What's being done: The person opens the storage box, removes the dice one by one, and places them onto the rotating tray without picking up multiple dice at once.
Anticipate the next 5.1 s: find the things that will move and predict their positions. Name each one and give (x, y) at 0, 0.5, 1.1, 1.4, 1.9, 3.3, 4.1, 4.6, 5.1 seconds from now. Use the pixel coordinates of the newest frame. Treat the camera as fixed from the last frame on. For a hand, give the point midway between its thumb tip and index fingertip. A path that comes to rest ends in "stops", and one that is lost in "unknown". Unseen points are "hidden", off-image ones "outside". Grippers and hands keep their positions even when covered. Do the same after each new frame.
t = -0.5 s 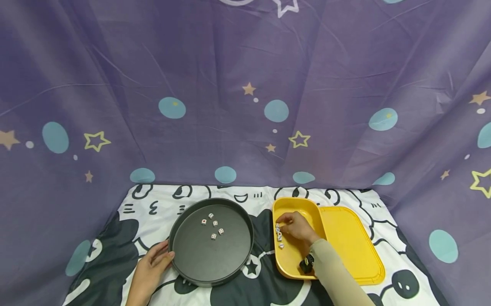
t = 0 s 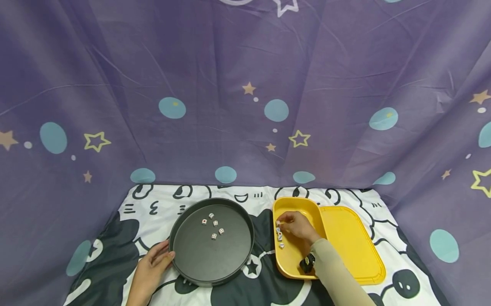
small white die: (278, 224) (278, 214) (255, 203) (237, 204) (214, 211) (187, 255) stops
right hand: (274, 224) (272, 215) (250, 204) (232, 205) (209, 212) (240, 202) (275, 218) (274, 228) (273, 229)

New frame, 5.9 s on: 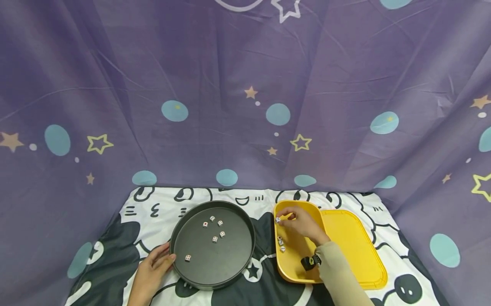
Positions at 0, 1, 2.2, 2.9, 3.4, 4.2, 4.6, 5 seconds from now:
small white die: (278, 220) (218, 217) (222, 227) stops
small white die: (280, 239) (280, 239) (280, 239) (280, 239) (280, 239) (280, 232) (284, 223) (265, 212)
right hand: (272, 221) (212, 218) (258, 213) (276, 233) (275, 238) (275, 234) (277, 225) (259, 214)

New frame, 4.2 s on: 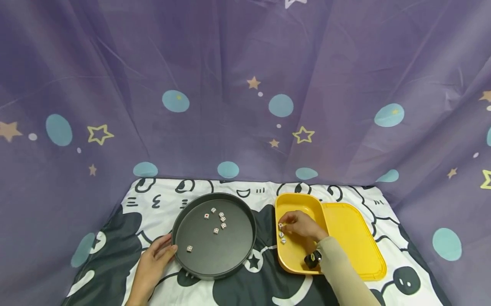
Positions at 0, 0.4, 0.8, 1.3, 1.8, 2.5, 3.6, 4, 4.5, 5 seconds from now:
small white die: (281, 225) (285, 217) (266, 206) (227, 204) (213, 210) (214, 222) stops
small white die: (282, 235) (282, 235) (282, 235) (282, 235) (282, 235) (282, 235) (282, 235) (281, 235) (281, 232) (278, 213)
right hand: (276, 227) (278, 218) (260, 207) (222, 205) (207, 212) (241, 205) (277, 233) (276, 235) (276, 233) (272, 214)

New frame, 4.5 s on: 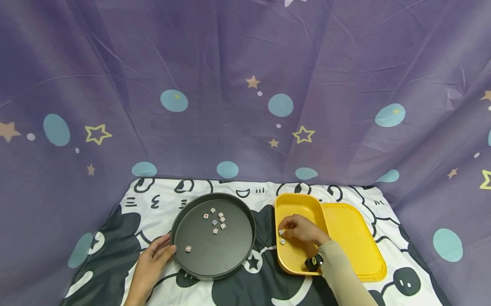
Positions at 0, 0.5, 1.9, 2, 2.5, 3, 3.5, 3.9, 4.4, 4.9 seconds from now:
small white die: (281, 232) (278, 213) (219, 225) stops
small white die: (282, 241) (282, 241) (282, 241) (282, 241) (282, 241) (282, 241) (283, 242) (283, 240) (283, 226) (258, 211)
right hand: (276, 233) (271, 214) (212, 212) (218, 210) (262, 211) (279, 232) (278, 243) (277, 242) (278, 228) (253, 212)

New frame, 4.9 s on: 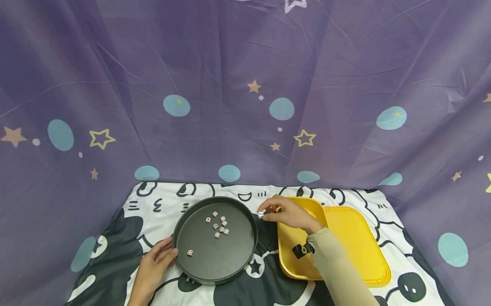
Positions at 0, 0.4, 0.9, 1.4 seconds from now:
small white die: (260, 214) (227, 209) (214, 215) (214, 215)
right hand: (255, 215) (223, 210) (208, 216) (210, 215)

